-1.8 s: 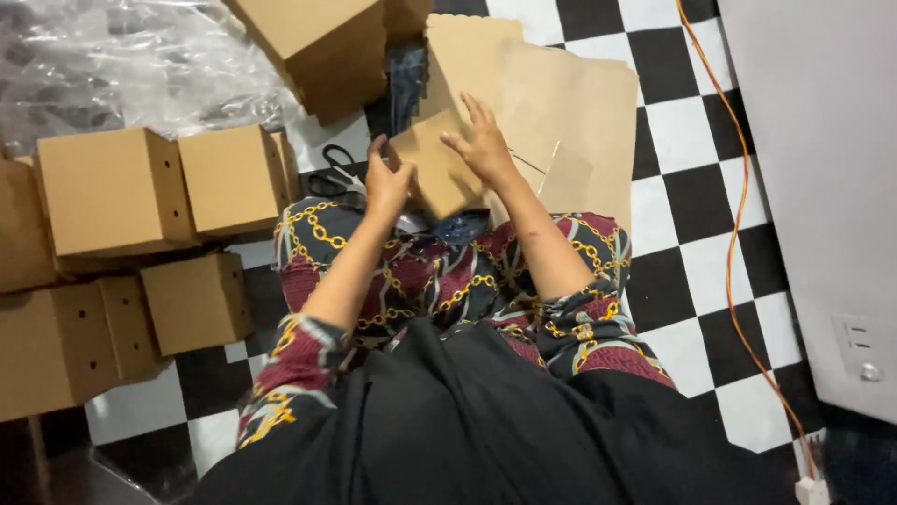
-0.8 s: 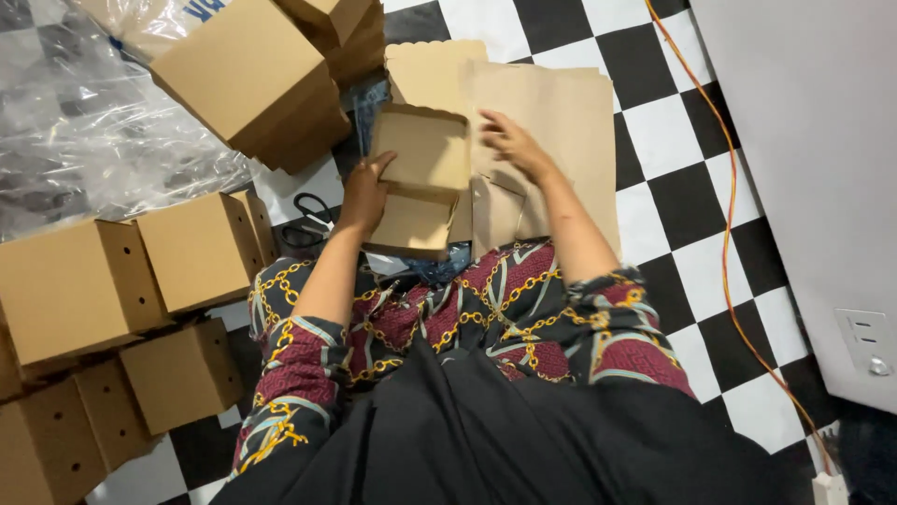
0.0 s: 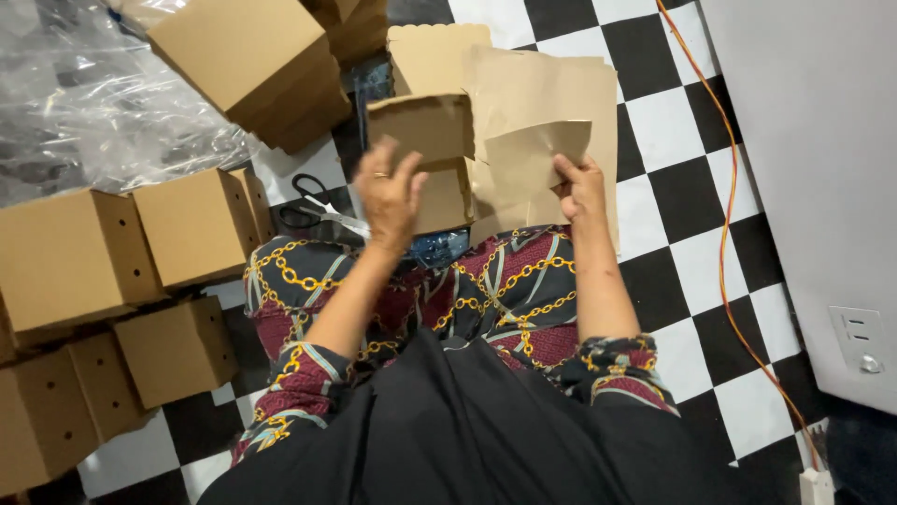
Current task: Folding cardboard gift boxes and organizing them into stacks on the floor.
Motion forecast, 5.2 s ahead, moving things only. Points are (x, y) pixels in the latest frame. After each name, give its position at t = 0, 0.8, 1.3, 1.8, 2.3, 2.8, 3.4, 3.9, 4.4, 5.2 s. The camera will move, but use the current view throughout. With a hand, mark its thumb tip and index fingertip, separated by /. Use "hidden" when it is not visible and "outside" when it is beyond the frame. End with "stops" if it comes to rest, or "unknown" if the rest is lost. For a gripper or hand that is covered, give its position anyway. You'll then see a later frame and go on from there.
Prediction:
brown cardboard gift box: (423, 164) (423, 164) (436, 163) (435, 165) (429, 163) (436, 199) (431, 196) (242, 44) (218, 35) (218, 35)
brown cardboard gift box: outside outside outside outside outside outside outside outside outside (357, 215)
brown paper liner sheet: (535, 168) (438, 184) (437, 180) (435, 181) (432, 193) hidden hidden hidden hidden hidden
left hand: (421, 170)/(417, 156) (405, 191)/(407, 198) (421, 198)/(423, 201) (428, 201)/(423, 201) (398, 146)/(369, 154) (392, 190)/(406, 182) (398, 187)/(379, 175) (253, 218)/(228, 195) outside (350, 233)/(322, 189)
right hand: (554, 156)/(563, 147) (472, 188)/(472, 179) (455, 186)/(458, 186) (450, 190)/(450, 186) (477, 131)/(504, 104) (480, 188)/(482, 169) (468, 194)/(472, 174) outside (49, 91)/(28, 73) (402, 201)/(423, 188)

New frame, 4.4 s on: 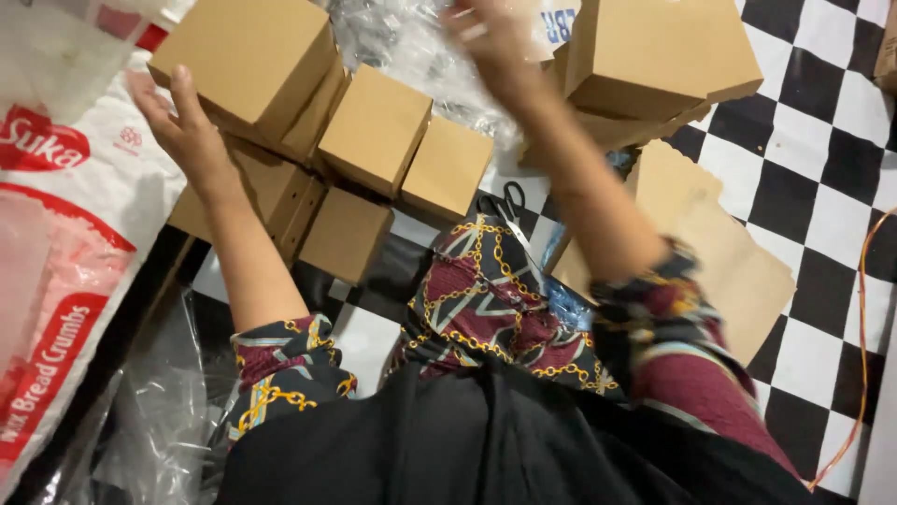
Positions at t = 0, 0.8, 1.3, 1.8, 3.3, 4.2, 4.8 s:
brown cardboard gift box: (245, 63) (597, 248) (616, 263) (620, 231) (682, 248) stops
brown paper liner sheet: hidden hidden hidden (650, 299) (658, 299) (673, 291) (663, 289)
left hand: (175, 73)/(130, 70) (546, 252)/(549, 208) (570, 268)/(601, 249) (572, 191)/(565, 190) (640, 307)/(637, 302) (643, 301)/(634, 304) (631, 277)/(634, 271)
right hand: (462, 26)/(456, 8) (599, 259)/(614, 261) (601, 292)/(610, 291) (603, 297)/(602, 289) (680, 304)/(676, 307) (654, 313)/(652, 309) (677, 309)/(682, 309)

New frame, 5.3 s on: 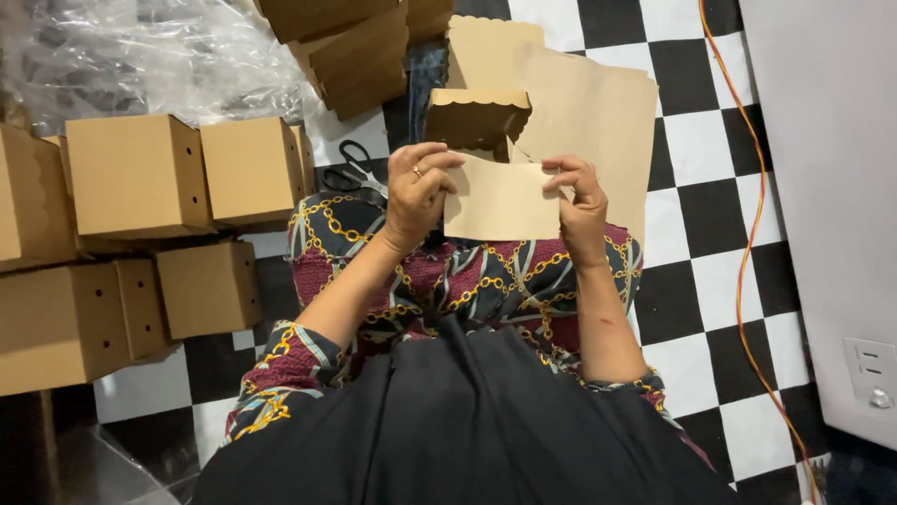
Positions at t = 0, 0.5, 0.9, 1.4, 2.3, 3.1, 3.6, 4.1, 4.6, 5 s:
brown cardboard gift box: (476, 126) (476, 126) (473, 138) (477, 142) (476, 143) (469, 176) (481, 135) outside outside outside
brown cardboard gift box: (136, 175) (136, 175) (136, 175) (136, 175) (136, 175) (136, 175) (136, 175) (136, 175) (136, 175) (171, 191)
brown paper liner sheet: (502, 199) (475, 146) (467, 169) (464, 164) (465, 169) hidden hidden hidden hidden hidden
left hand: (449, 171)/(450, 190) (434, 168)/(429, 160) (438, 173)/(439, 177) (449, 173)/(444, 174) (440, 141)/(429, 90) (448, 187)/(426, 168) (440, 169)/(425, 146) (373, 201)/(378, 182) (152, 234)/(141, 246) (212, 240)/(153, 252)
right hand: (542, 186)/(544, 190) (516, 167)/(523, 158) (489, 165)/(489, 169) (475, 174)/(479, 174) (516, 131)/(533, 103) (495, 191)/(515, 174) (524, 146)/(534, 125) outside (184, 115)/(189, 96) (209, 161)/(210, 121)

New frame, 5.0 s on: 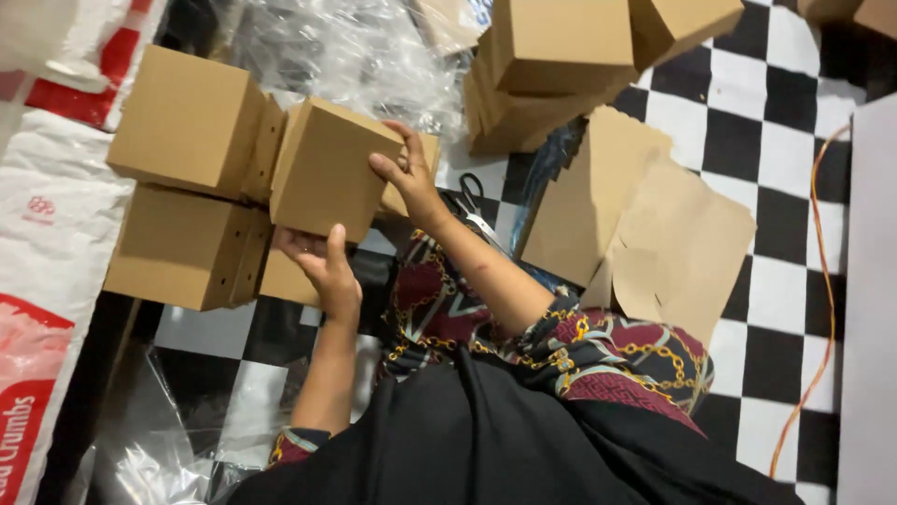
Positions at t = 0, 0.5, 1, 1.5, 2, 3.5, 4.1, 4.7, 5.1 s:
brown cardboard gift box: (334, 171) (541, 228) (556, 224) (566, 222) (572, 201) stops
brown paper liner sheet: (638, 281) (638, 281) (638, 281) (623, 278) (613, 277) (557, 234) (554, 228) (553, 231) (544, 226)
left hand: (342, 224)/(288, 216) (518, 238)/(488, 205) (518, 209)/(514, 212) (526, 215)/(555, 195) (527, 217)/(541, 189) (532, 223)/(533, 225) (529, 236)/(525, 235) (542, 187)/(530, 149) (521, 200)/(518, 189)
right hand: (369, 155)/(381, 122) (554, 207)/(578, 172) (591, 237)/(597, 209) (603, 206)/(623, 186) (615, 279)/(639, 276) (567, 230)/(566, 237) (545, 244)/(555, 241) (610, 201)/(611, 198) (565, 223)/(567, 210)

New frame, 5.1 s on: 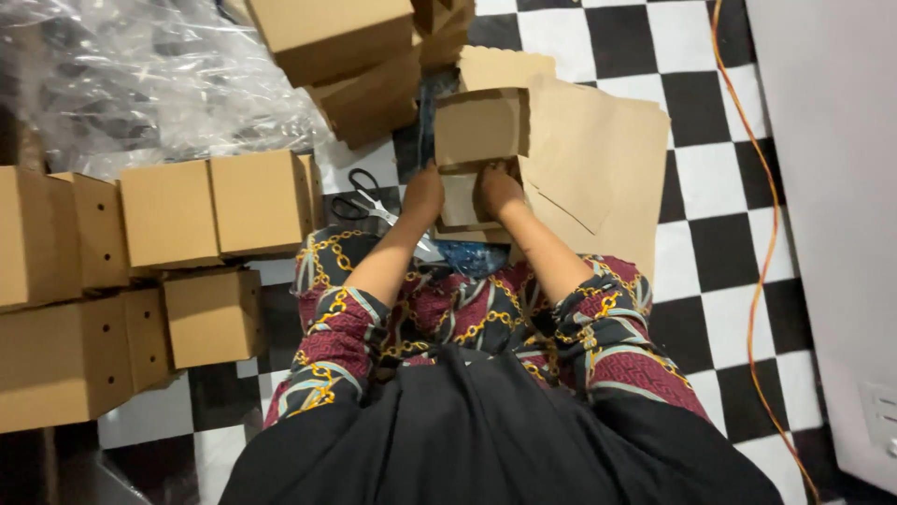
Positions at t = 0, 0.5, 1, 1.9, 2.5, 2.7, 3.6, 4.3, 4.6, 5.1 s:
brown cardboard gift box: (479, 161) (483, 163) (487, 164) (483, 153) (478, 155) (475, 156) (475, 203) (479, 201) stops
brown paper liner sheet: (464, 198) (464, 199) (464, 200) (479, 184) (478, 180) (480, 192) hidden hidden hidden hidden
left hand: (436, 178)/(431, 167) (440, 178)/(436, 163) (440, 177)/(436, 165) (454, 177)/(446, 184) (467, 182)/(462, 182) (451, 174)/(446, 171) (432, 182)/(425, 171) (452, 208)/(445, 219) (456, 215)/(434, 199) (454, 203)/(438, 205)
right hand: (489, 185)/(488, 170) (480, 191)/(477, 182) (481, 190)/(479, 179) (471, 206)/(466, 196) (478, 197)/(481, 175) (496, 184)/(491, 176) (506, 214)/(525, 197) (507, 212)/(523, 198) (506, 214)/(526, 196) (506, 201)/(518, 190)

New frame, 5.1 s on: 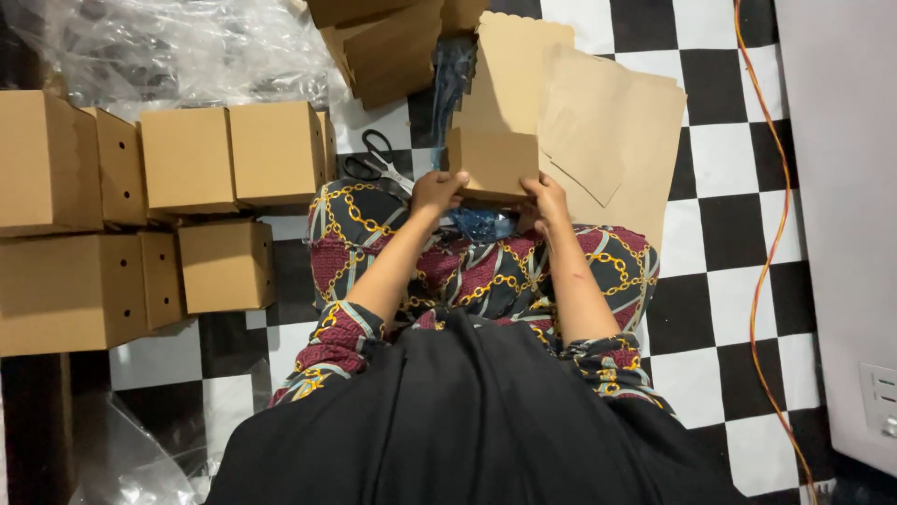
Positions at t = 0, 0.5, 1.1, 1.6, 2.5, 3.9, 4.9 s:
brown cardboard gift box: (493, 166) (490, 160) (495, 144) outside outside stops
brown cardboard gift box: (48, 161) (48, 161) (48, 161) (48, 161) outside (467, 143) (496, 156)
brown paper liner sheet: (587, 142) (587, 142) (587, 142) (587, 142) (587, 142) (587, 142) (573, 109)
left hand: (469, 171)/(453, 174) (463, 171)/(445, 169) (464, 153)/(445, 138) (452, 163)/(450, 143) (68, 180)/outside (447, 127)/(418, 125) (473, 133)/(451, 85)
right hand: (520, 173)/(532, 165) (518, 173)/(532, 163) (534, 154)/(542, 140) (556, 12)/outside outside (502, 194)/(516, 159) (585, 162)/(585, 165)

